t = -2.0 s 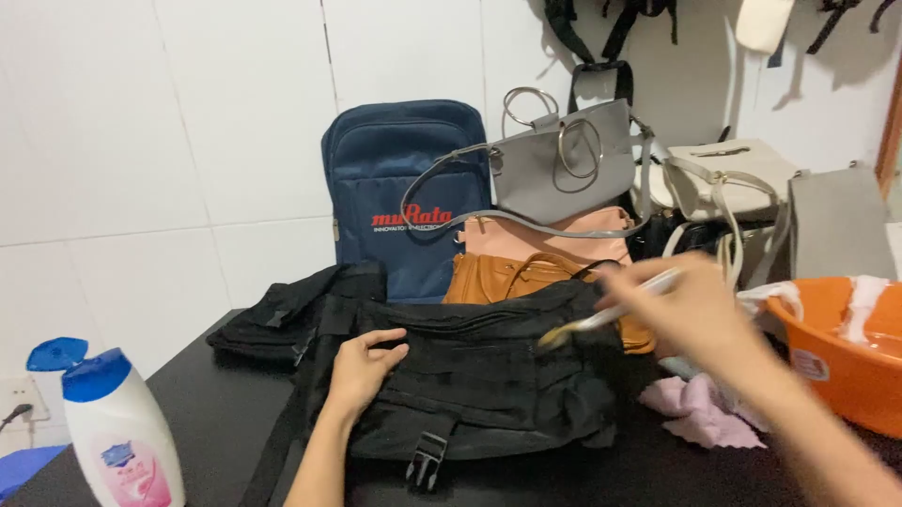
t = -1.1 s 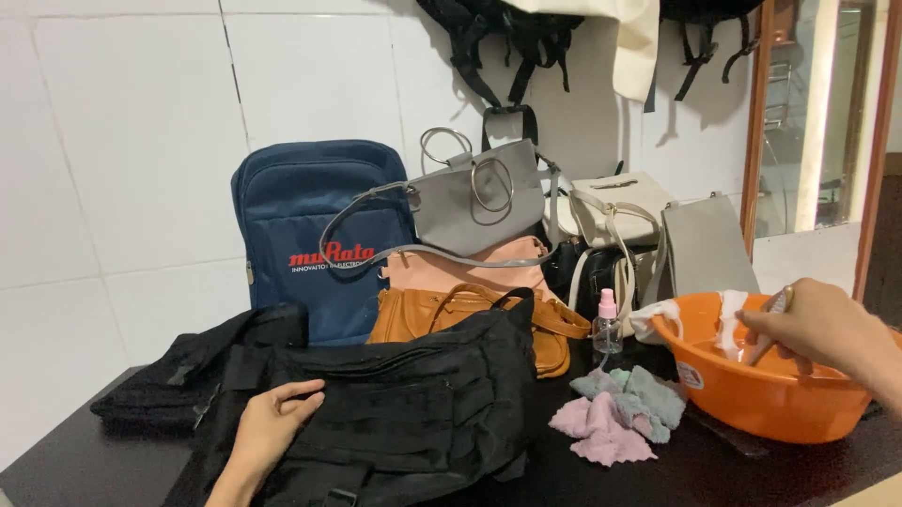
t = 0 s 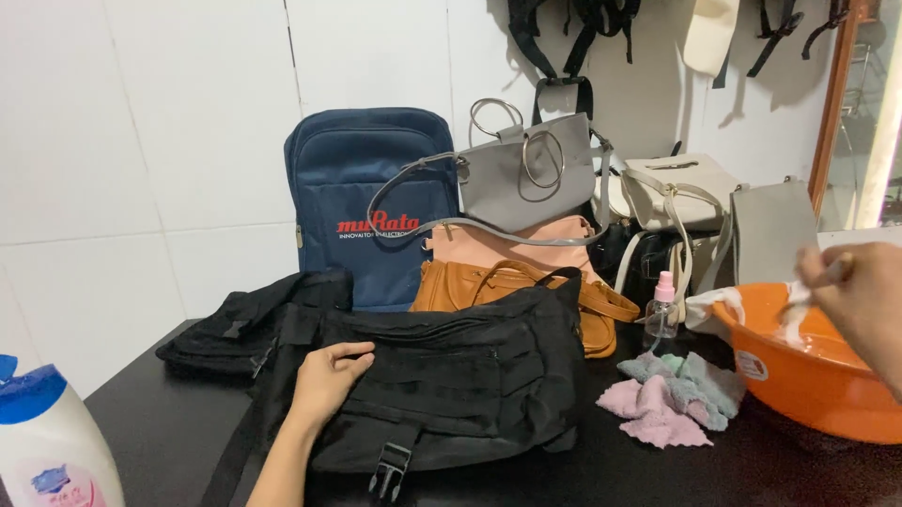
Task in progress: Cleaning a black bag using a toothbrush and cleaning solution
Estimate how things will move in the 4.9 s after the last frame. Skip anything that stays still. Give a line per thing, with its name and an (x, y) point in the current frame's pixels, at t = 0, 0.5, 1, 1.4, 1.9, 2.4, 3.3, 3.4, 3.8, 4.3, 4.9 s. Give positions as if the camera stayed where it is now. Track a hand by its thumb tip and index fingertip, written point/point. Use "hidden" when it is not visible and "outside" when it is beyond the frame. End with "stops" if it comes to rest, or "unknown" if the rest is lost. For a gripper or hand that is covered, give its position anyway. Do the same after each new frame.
white toothbrush: (810, 292) (797, 309) (569, 324) (500, 340) (574, 340) (591, 307) (521, 324) (508, 327) (518, 323) (509, 343) (514, 344)
left hand: (370, 356)/(376, 349) (372, 356)/(377, 350) (370, 355)/(372, 348) (372, 356)/(369, 345) (363, 358)/(370, 347) (369, 359)/(390, 348) (370, 334)/(355, 356) (370, 337)/(360, 354) (367, 336)/(363, 347) (368, 339)/(366, 339) (368, 339)/(364, 340)
right hand: (797, 253)/(810, 298) (775, 278)/(809, 326) (577, 283)/(561, 319) (505, 310)/(500, 345) (584, 305)/(570, 340) (613, 288)/(596, 297) (542, 289)/(520, 320) (523, 294)/(507, 324) (530, 295)/(514, 324) (516, 315)/(513, 338) (521, 313)/(516, 340)

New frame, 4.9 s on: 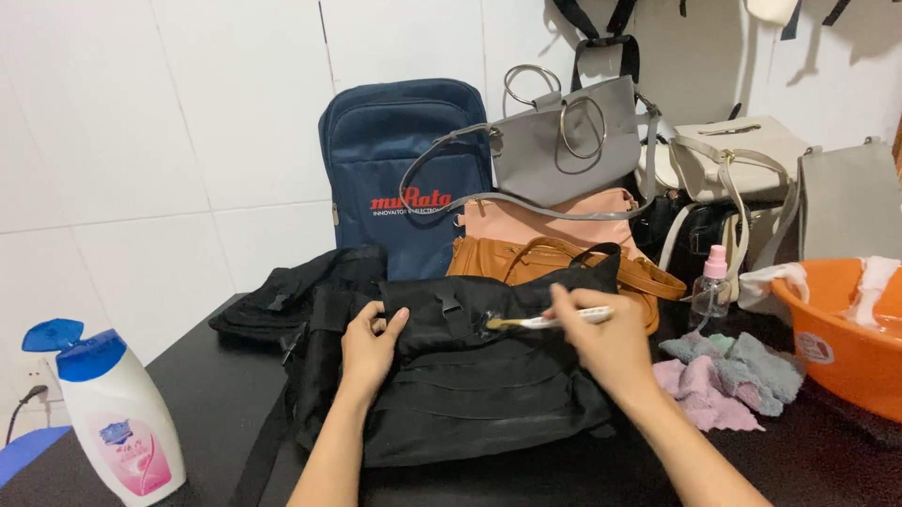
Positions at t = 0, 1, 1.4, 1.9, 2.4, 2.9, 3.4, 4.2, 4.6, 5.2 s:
white toothbrush: (550, 321) (528, 323) (532, 319) (542, 313) (526, 333) (545, 321) (547, 318) (547, 318) (538, 327) (562, 314)
right hand: (558, 289)/(552, 317) (523, 305)/(528, 326) (529, 305)/(529, 327) (539, 299)/(537, 320) (524, 316)/(524, 335) (548, 296)/(541, 323) (547, 295)/(541, 319) (546, 298)/(540, 322) (536, 306)/(531, 331) (565, 288)/(554, 313)

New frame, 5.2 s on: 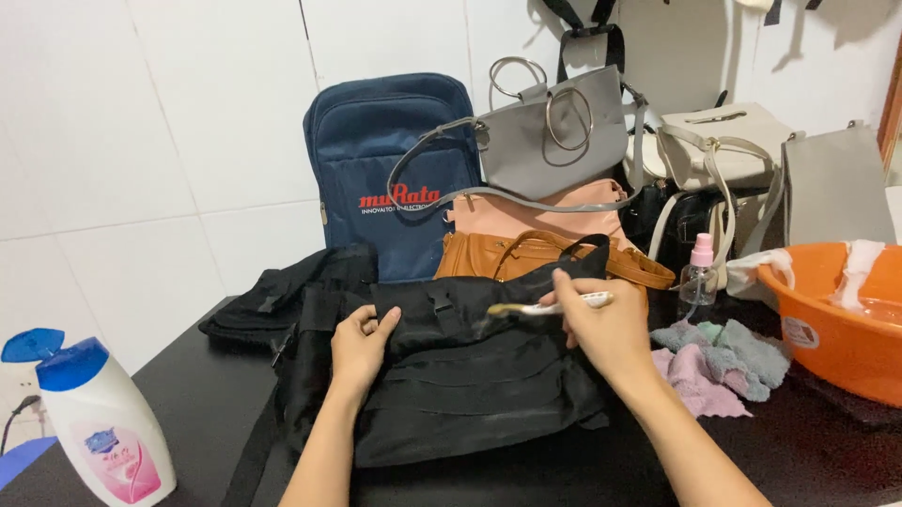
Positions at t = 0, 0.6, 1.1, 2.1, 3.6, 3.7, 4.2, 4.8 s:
white toothbrush: (550, 307) (516, 338) (533, 313) (464, 336) (495, 334) (498, 333) (507, 332) (510, 331)
left hand: (393, 316)/(388, 319) (398, 313)/(393, 316) (393, 316)/(390, 321) (376, 296)/(375, 320) (382, 305)/(378, 316) stops
right hand: (552, 281)/(542, 307) (518, 309)/(515, 333) (532, 289)/(529, 317) (461, 326)/(457, 352) (494, 310)/(493, 336) (495, 308)/(495, 338) (504, 308)/(504, 338) (507, 306)/(508, 335)

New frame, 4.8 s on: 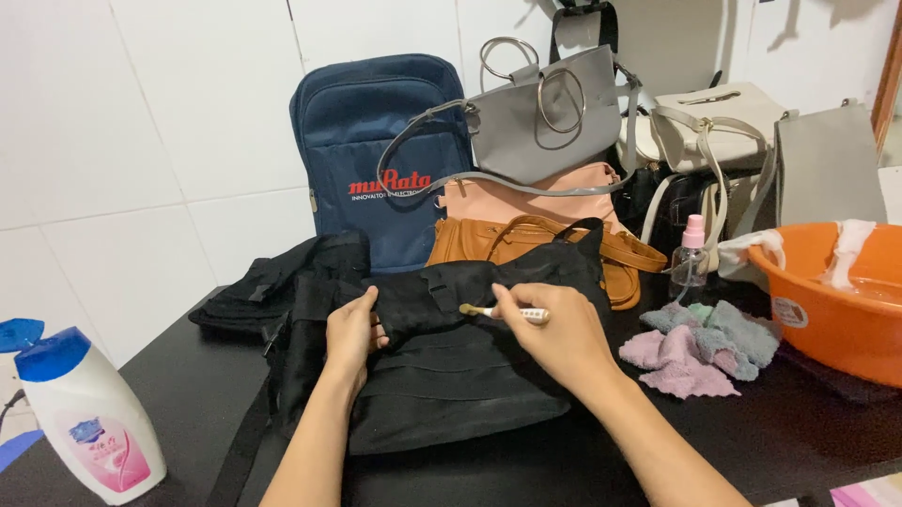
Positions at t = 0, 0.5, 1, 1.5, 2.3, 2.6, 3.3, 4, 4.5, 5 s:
white toothbrush: (502, 314) (519, 295) (496, 277) (502, 303) (493, 287) (494, 292) (508, 291) (520, 285) (527, 275) (515, 282)
right hand: (498, 289)/(500, 319) (514, 278)/(515, 309) (486, 260)/(501, 293) (498, 279)/(503, 320) (493, 265)/(494, 289) (491, 269)/(493, 286) (508, 266)/(508, 296) (522, 255)/(516, 283) (522, 251)/(520, 280) (517, 258)/(516, 288)

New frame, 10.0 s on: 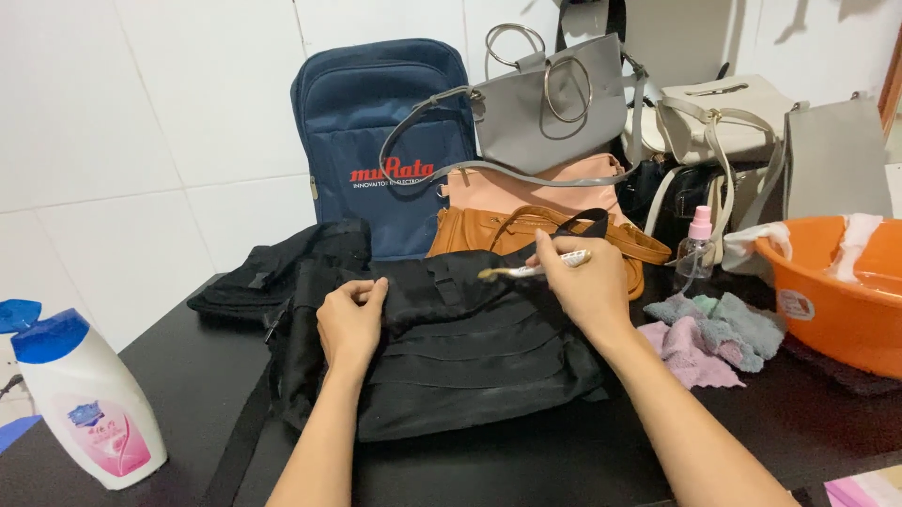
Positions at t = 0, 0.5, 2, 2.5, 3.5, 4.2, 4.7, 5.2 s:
white toothbrush: (534, 269) (531, 272) (506, 280) (507, 283) (420, 272) (434, 276) (468, 268) (468, 272)
right hand: (538, 239)/(530, 270) (536, 241)/(529, 268) (505, 261)/(510, 284) (506, 257)/(507, 282) (420, 255)/(437, 293) (436, 253)/(448, 288) (467, 238)/(461, 276) (467, 236)/(458, 276)

